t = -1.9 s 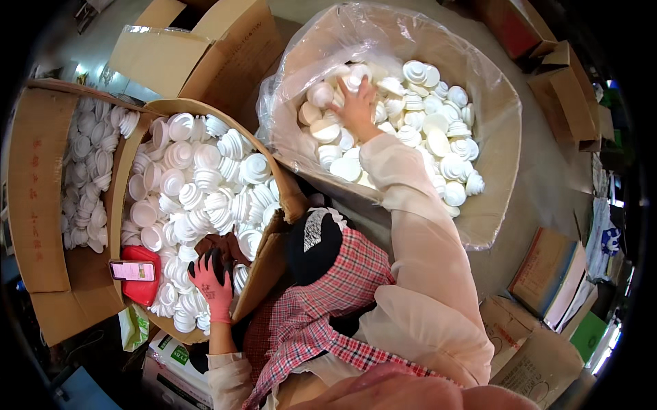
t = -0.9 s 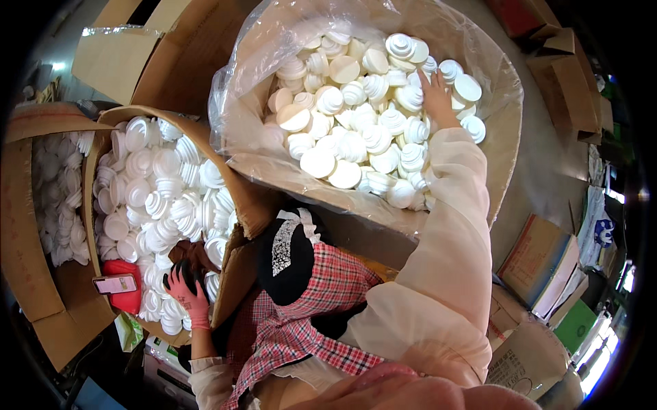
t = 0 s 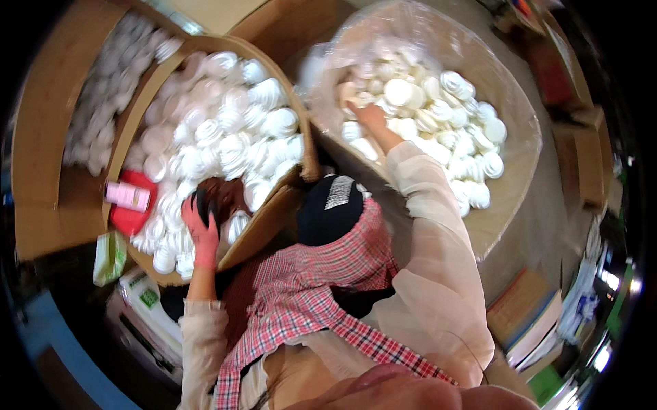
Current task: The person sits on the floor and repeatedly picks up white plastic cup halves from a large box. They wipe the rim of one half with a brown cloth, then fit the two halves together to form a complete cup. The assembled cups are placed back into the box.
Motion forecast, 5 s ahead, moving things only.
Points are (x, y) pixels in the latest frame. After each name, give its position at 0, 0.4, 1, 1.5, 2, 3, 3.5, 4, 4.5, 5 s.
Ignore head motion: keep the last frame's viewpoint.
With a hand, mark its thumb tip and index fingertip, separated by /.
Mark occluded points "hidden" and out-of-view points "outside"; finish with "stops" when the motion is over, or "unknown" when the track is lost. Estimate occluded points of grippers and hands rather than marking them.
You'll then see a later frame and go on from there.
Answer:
assembled white plastic cup: (349, 94) (368, 72) (353, 78) hidden hidden hidden hidden hidden hidden hidden
shallow cream cup half: hidden hidden hidden hidden (179, 246) (157, 228) hidden hidden hidden hidden
shallow cream cup half: hidden hidden hidden hidden (168, 207) (168, 207) (168, 207) (164, 230) (229, 191) hidden
left hand: (213, 211)/(197, 194) (221, 191)/(207, 178) (223, 179)/(207, 164) (150, 277)/(141, 278) (209, 259)/(199, 259) (153, 243)/(150, 244) (180, 218)/(165, 222) (166, 228)/(155, 231) (222, 283)/(216, 282) (239, 278)/(243, 282)
right hand: (346, 106)/(369, 109) (356, 87)/(376, 63) (349, 90)/(365, 62) (388, 99)/(385, 87) (245, 195)/(246, 190) (239, 198)/(236, 186) (245, 203)/(244, 191) (243, 207)/(241, 199) (239, 201)/(238, 182) (238, 185)/(229, 173)

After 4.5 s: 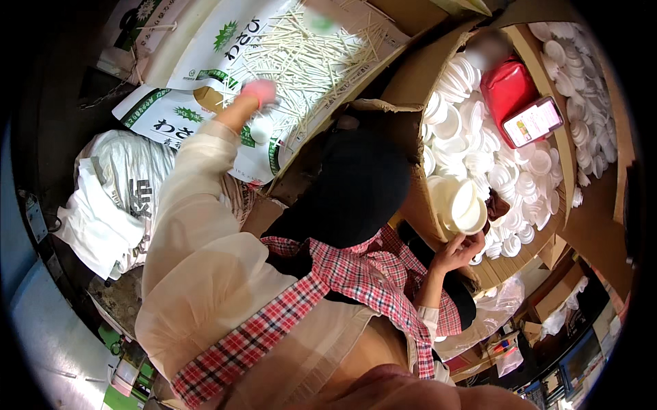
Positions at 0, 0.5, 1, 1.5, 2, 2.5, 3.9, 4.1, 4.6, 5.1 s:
brown cloth: (496, 206) (496, 206) (496, 206) (491, 218) (493, 229) (494, 229) (494, 229) (491, 223) (517, 241) (519, 256)
shallow cream cup half: (261, 131) (261, 131) (471, 146) (519, 219) (537, 246) (504, 206) (504, 214) (500, 213) (521, 219) (516, 226)
left hand: (276, 104)/(269, 89) (274, 115)/(267, 120) (419, 107)/(433, 90) (495, 205)/(521, 183) (529, 214)/(535, 206) (481, 213)/(507, 180) (505, 212)/(515, 195) (500, 210)/(511, 193) (516, 207)/(523, 191) (517, 207)/(510, 233)
right hand: (463, 230)/(475, 228) (471, 222)/(483, 217) (487, 217)/(497, 210) (500, 229)/(505, 221) (488, 232)/(500, 229) (502, 189)/(510, 176) (508, 179)/(516, 166) (482, 217)/(499, 196) (505, 231)/(512, 225) (493, 234)/(506, 228)

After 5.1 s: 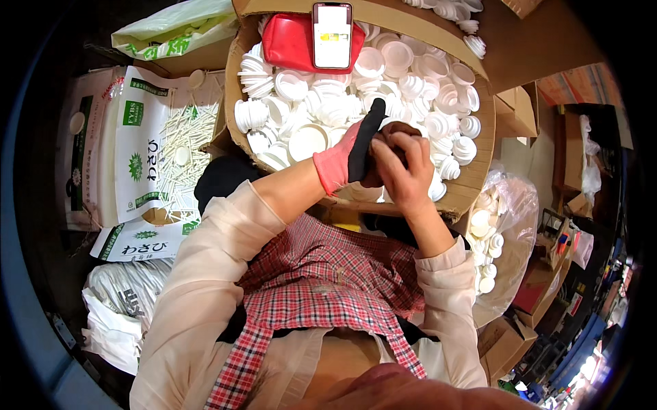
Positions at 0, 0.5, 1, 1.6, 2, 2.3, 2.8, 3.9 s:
brown cloth: (388, 149) (384, 183) (403, 176) (345, 139) (385, 152) (385, 161) (416, 165) (380, 146)
shallow cream cup half: (309, 143) (309, 143) (307, 145) (341, 113) (364, 146) (375, 123) (360, 120) hidden
shallow cream cup half: hidden hidden hidden hidden hidden hidden (326, 137) (364, 150)
left hand: (385, 112)/(408, 139) (377, 124)/(390, 120) (305, 132)/(313, 110) (349, 115)/(363, 101) (375, 132)/(383, 117) (367, 95)/(391, 103) (338, 125)/(321, 103) (382, 147)/(396, 133)
right hand: (383, 157)/(379, 140) (384, 154)/(387, 149) (408, 153)/(410, 137) (343, 161)/(342, 145) (396, 123)/(400, 112) (391, 154)/(395, 143) (423, 147)/(426, 137) (383, 158)/(372, 139)

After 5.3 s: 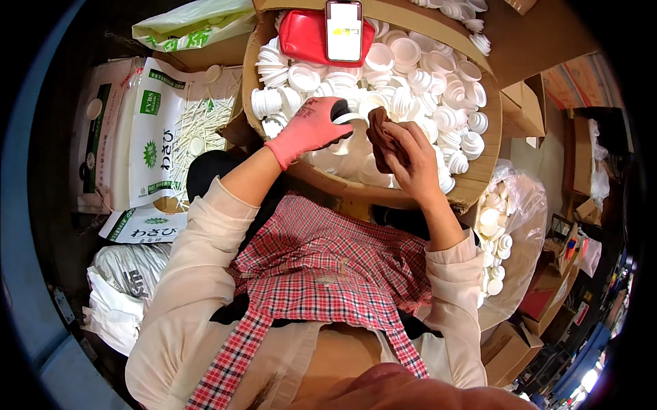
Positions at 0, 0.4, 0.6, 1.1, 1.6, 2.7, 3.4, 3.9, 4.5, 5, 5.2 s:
brown cloth: (383, 139) (345, 145) (351, 148) (425, 138) (396, 144) (383, 109) (387, 104) (386, 126) (352, 137) (381, 142) (296, 133)
shallow cream cup half: (350, 125) (360, 111) (371, 123) (377, 132) hidden hidden hidden hidden hidden hidden hidden
shallow cream cup half: hidden hidden hidden hidden hidden hidden (328, 101) (365, 123) (371, 112) (320, 70) (320, 77)
left hand: (346, 126)/(347, 119) (355, 95)/(367, 95) (368, 129)/(377, 122) (339, 86)/(338, 75) (294, 105)/(288, 92) (301, 138)/(299, 130) (306, 83)/(307, 76) (367, 111)/(381, 91) (376, 126)/(381, 105) (331, 80)/(328, 58) (326, 64)/(335, 57)
right hand: (389, 151)/(388, 127) (346, 163)/(341, 142) (356, 146)/(354, 124) (428, 129)/(432, 113) (400, 142)/(398, 123) (391, 85)/(360, 53) (391, 102)/(385, 63) (388, 117)/(393, 106) (353, 149)/(354, 132) (380, 134)/(384, 114) (398, 103)/(404, 85)

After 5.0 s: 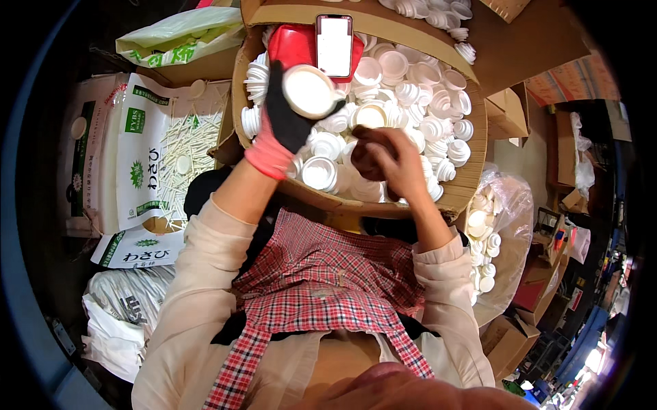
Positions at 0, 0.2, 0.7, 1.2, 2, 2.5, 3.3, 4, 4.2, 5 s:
brown cloth: (372, 160) (287, 156) stops
shallow cream cup half: (309, 91) (310, 99) (348, 130) (363, 130) (353, 115) (364, 124) (349, 117) (353, 116) (354, 116) (356, 110)
ribbed white cup half: hidden hidden (437, 93) (417, 126) (418, 124) (419, 128) (416, 124) stops
left hand: (320, 102)/(316, 78) (317, 87)/(323, 77) (321, 90)/(366, 112) (333, 88)/(385, 112) (325, 83)/(375, 93) (346, 119)/(369, 93) (333, 89)/(368, 98) (371, 138)/(368, 106) (368, 138)/(364, 102) (356, 111)/(364, 89)
right hand: (369, 151)/(372, 130) (383, 116)/(389, 98) (431, 98)/(432, 91) (423, 143)/(434, 110) (428, 142)/(432, 106) (429, 144)/(429, 109) (421, 148)/(429, 108) (419, 148)/(427, 108) (419, 150)/(427, 109) (419, 155)/(428, 110)

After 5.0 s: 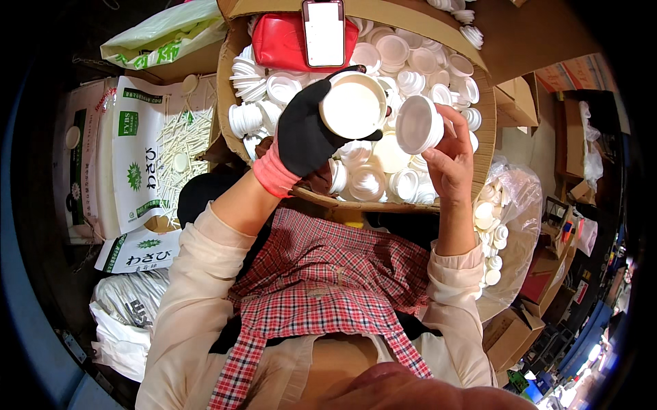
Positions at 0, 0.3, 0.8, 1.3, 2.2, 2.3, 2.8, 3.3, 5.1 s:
shallow cream cup half: (353, 105) (355, 117) (351, 121) (353, 113) (349, 107) (348, 106) (358, 117) (364, 119) (386, 114)
ribbed white cup half: (419, 124) (418, 126) (421, 123) (420, 125) (422, 127) (422, 125) (382, 135) (375, 130) (391, 111)
left hand: (353, 106)/(363, 80) (353, 132)/(363, 79) (366, 150)/(366, 99) (380, 140)/(368, 99) (391, 129)/(383, 92) (386, 124)/(381, 87) (372, 138)/(373, 97) (356, 116)/(381, 91) (385, 141)/(377, 104)
right hand: (424, 154)/(435, 103) (425, 155)/(432, 103) (425, 153)/(437, 102) (421, 157)/(439, 105) (424, 157)/(446, 103) (424, 156)/(446, 103) (376, 164)/(399, 120) (367, 158)/(393, 117) (435, 91)/(402, 93)

